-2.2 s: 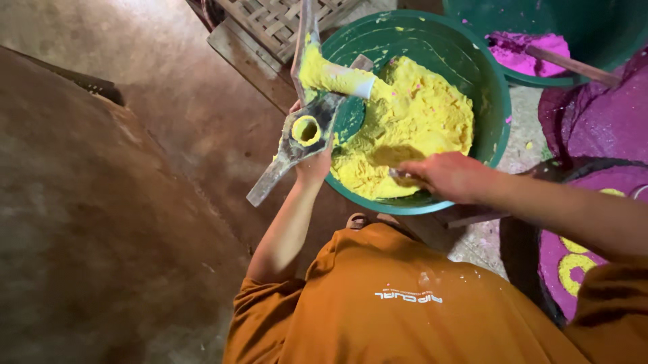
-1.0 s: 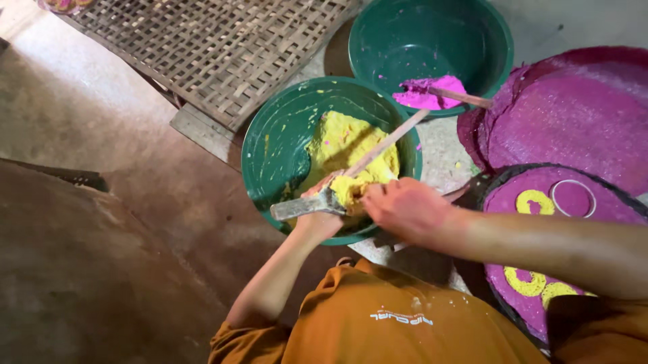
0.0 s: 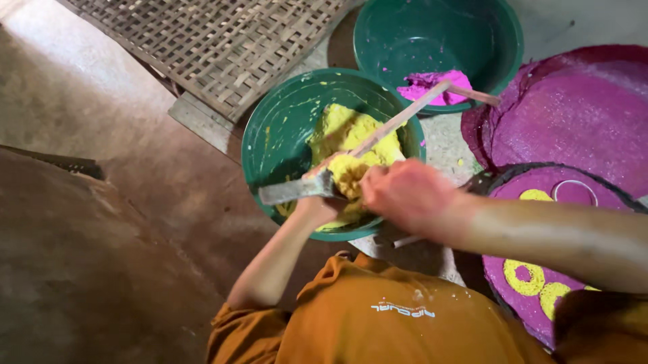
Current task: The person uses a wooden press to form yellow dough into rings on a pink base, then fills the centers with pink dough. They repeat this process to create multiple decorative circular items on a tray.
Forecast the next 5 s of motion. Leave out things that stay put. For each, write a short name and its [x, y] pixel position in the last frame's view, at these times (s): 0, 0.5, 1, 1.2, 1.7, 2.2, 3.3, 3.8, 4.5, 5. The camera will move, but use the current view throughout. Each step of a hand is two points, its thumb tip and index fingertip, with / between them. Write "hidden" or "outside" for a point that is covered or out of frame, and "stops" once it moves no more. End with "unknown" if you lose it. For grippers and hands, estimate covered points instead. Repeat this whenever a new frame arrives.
wooden press barrel with brass nozzle: [326, 185] [322, 191] [300, 171] [297, 156] [294, 128] [411, 225] outside outside outside [567, 278]
wooden press plunger: [375, 139] [365, 135] [319, 92] [311, 91] [298, 81] [500, 187] outside outside outside [630, 289]
wooden spatula for yellow dough: [356, 184] [351, 184] [345, 169] [347, 186] [347, 189] [359, 206] stops
white ring mold: [575, 198] [575, 198] [575, 198] [575, 198] [575, 198] [575, 198] [575, 198] [575, 198] [538, 230] [575, 220]
round black tray with pink liner: [562, 245] [562, 245] [562, 245] [562, 245] [562, 245] [562, 245] [561, 265] [551, 254] [584, 266] [584, 266]
left hand: [353, 196]/[349, 164] [343, 197]/[334, 157] [323, 148]/[304, 129] [318, 155]/[306, 129] [310, 125]/[279, 97] [412, 250]/[428, 227] [546, 190]/[546, 179] [464, 211]/[468, 190] [507, 250]/[522, 238] [570, 188]/[615, 179]
right hand: [392, 194]/[384, 185] [382, 197]/[370, 181] [366, 189]/[352, 158] [384, 203]/[371, 181] [372, 207]/[361, 189] [542, 186]/[517, 131] outside/[636, 356] outside outside/[631, 324] [636, 328]/[576, 333]

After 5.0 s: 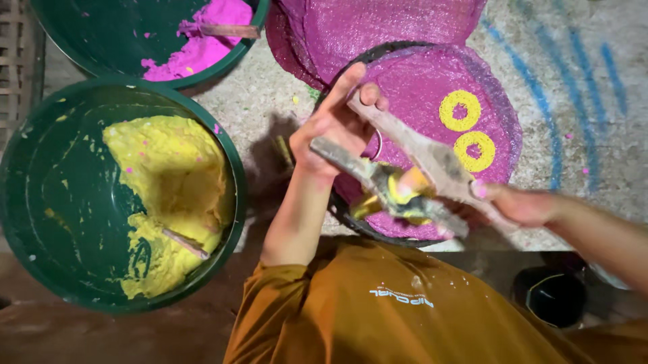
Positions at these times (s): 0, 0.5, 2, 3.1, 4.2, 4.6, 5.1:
wooden press barrel with brass nozzle: [390, 192] [375, 147] [428, 125] [511, 179] [429, 151] [414, 164] [524, 164]
wooden press plunger: [440, 170] [397, 117] [471, 120] [560, 193] [455, 138] [442, 149] [576, 169]
white ring mold: [369, 145] [369, 145] [369, 145] [431, 168] [420, 163] stops
left hand: [319, 123]/[357, 79] [289, 83]/[301, 65] [350, 113]/[354, 74] [437, 165]/[434, 118] [366, 72]/[381, 87] [358, 86]/[373, 98] [400, 182]/[426, 126]
right hand: [471, 183]/[439, 205] [431, 130]/[423, 155] [500, 143]/[469, 149] [574, 230]/[520, 208] [477, 160]/[479, 161] [467, 166]/[469, 190] [605, 205]/[549, 201]

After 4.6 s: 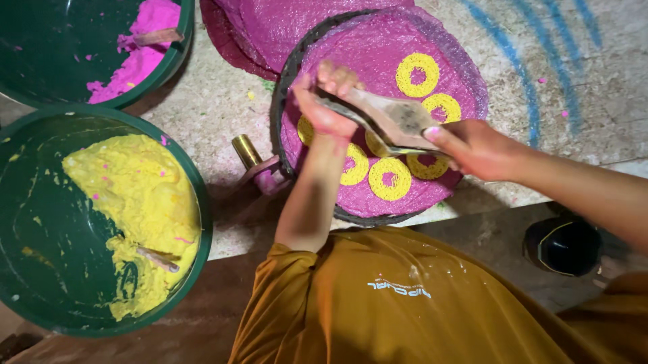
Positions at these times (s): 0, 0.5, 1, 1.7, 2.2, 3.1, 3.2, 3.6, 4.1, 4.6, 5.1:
wooden press barrel with brass nozzle: [380, 140] [490, 117] [521, 126] [374, 113] [357, 109] [354, 73] [356, 71] [420, 61] [523, 99] [322, 269] outside
wooden press plunger: [403, 119] [541, 111] [564, 129] [392, 86] [364, 85] [370, 56] [374, 53] [451, 54] [555, 95] [380, 288] outside
white ring mold: [386, 138] [386, 138] [355, 102] hidden hidden [351, 105] [351, 105] [353, 107] [365, 64] [354, 36] [354, 36]
left hand: [307, 73]/[324, 82] [374, 161]/[386, 99] [352, 135]/[355, 77] [298, 40]/[318, 37] [277, 58]/[290, 69] [287, 28]/[300, 35] [294, 37]/[305, 33] [355, 134]/[347, 71] [375, 91]/[381, 5] [346, 278]/[363, 243] outside/[194, 361]
right hand: [431, 131]/[442, 155] [574, 141]/[523, 149] [592, 162]/[519, 162] [426, 93]/[427, 130] [389, 89]/[408, 109] [401, 63]/[417, 72] [407, 61]/[421, 72] [473, 80]/[444, 95] [556, 138]/[519, 149] [426, 293]/[414, 228] outside

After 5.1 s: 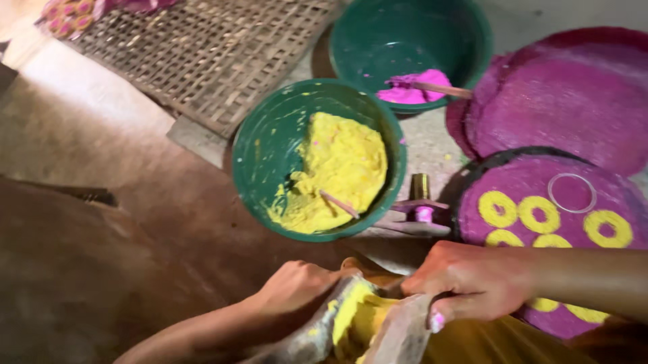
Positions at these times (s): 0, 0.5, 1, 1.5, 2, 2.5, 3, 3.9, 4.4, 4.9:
wooden press barrel with brass nozzle: [329, 318] [276, 187] [268, 168] [289, 159] [304, 131] [322, 131] [292, 132] [316, 171] [270, 162] [284, 147]
wooden press plunger: [400, 329] [316, 129] [292, 105] [335, 96] [303, 64] [325, 67] [276, 77] [344, 119] [294, 103] [285, 88]
wooden spatula for yellow dough: [339, 204] [339, 204] [375, 157] [393, 82] [373, 116] [370, 133] [404, 149] [367, 142] [344, 138] [334, 166]
left hand: [332, 294]/[352, 272] [273, 203]/[291, 186] [288, 183]/[286, 172] [304, 180]/[309, 166] [331, 145]/[330, 139] [342, 148]/[341, 138] [312, 139]/[298, 116] [334, 167]/[320, 135] [307, 160]/[297, 147] [307, 144]/[285, 120]
right hand: [433, 321]/[425, 312] [349, 105]/[326, 87] [395, 155]/[400, 154] [450, 97]/[421, 74] [390, 133]/[380, 110] [385, 143]/[378, 132] [452, 167]/[422, 142] [402, 140]/[394, 136] [397, 150]/[380, 137] [365, 176]/[353, 158]

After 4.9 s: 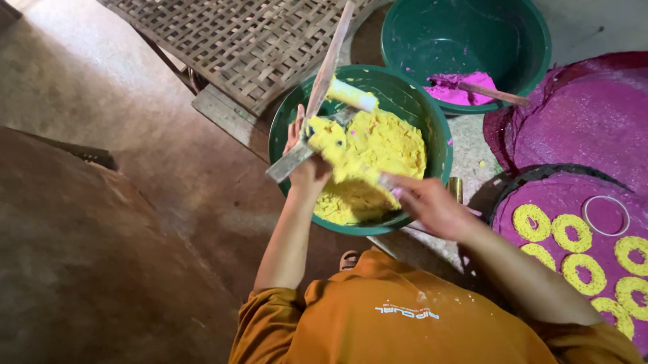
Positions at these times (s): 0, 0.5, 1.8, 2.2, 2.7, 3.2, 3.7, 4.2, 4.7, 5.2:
wooden press barrel with brass nozzle: [312, 145] [314, 153] [321, 173] [296, 163] [310, 151] [291, 134] [380, 203] [522, 277] [597, 279] outside
wooden press plunger: [324, 84] [338, 93] [370, 119] [320, 106] [318, 83] [298, 78] [456, 148] [562, 339] outside outside
wooden spatula for yellow dough: [367, 174] [386, 165] [354, 164] [368, 161] [364, 150] [343, 158] [337, 199] stops
round black tray with pink liner: [579, 258] [579, 258] [579, 258] [579, 258] [579, 258] [579, 258] [579, 258] [579, 258] [579, 258] [559, 272]
left hand: [336, 146]/[318, 117] [334, 145]/[319, 115] [347, 180]/[336, 143] [323, 158]/[313, 135] [329, 149]/[313, 123] [313, 137]/[306, 122] [387, 226]/[404, 203] [541, 309]/[562, 274] [587, 265]/[619, 248] [497, 198]/[499, 183]
right hand: [395, 188]/[384, 168] [411, 176]/[399, 168] [388, 177]/[385, 170] [406, 177]/[397, 165] [382, 177]/[372, 157] [369, 181]/[362, 155] [480, 160]/[439, 114] [577, 338]/[599, 322] outside/[611, 338] outside

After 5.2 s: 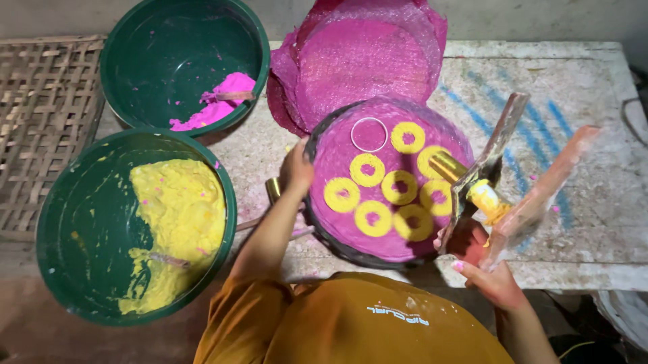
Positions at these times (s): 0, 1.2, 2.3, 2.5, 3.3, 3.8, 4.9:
wooden press barrel with brass nozzle: [471, 182] [423, 183] [325, 161] [324, 168] [328, 169] [442, 180] [462, 208]
wooden press plunger: [518, 217] [464, 214] [347, 145] [346, 152] [349, 156] [488, 185] [513, 225]
white ring mold: [370, 134] [340, 171] [325, 170] [325, 170] [328, 170] [330, 171] [330, 209]
round black tray with pink liner: [390, 182] [387, 201] stops
left hand: [308, 158]/[302, 143] [345, 193]/[327, 142] [266, 114]/[279, 106] [276, 119]/[283, 113] [280, 118]/[289, 115] [335, 200]/[334, 145] [333, 235]/[319, 182]
right hand: [457, 266]/[458, 221] [425, 263]/[430, 226] [372, 156]/[374, 192] [370, 162]/[374, 200] [376, 171]/[382, 202] [497, 210]/[465, 202] [514, 255]/[468, 240]

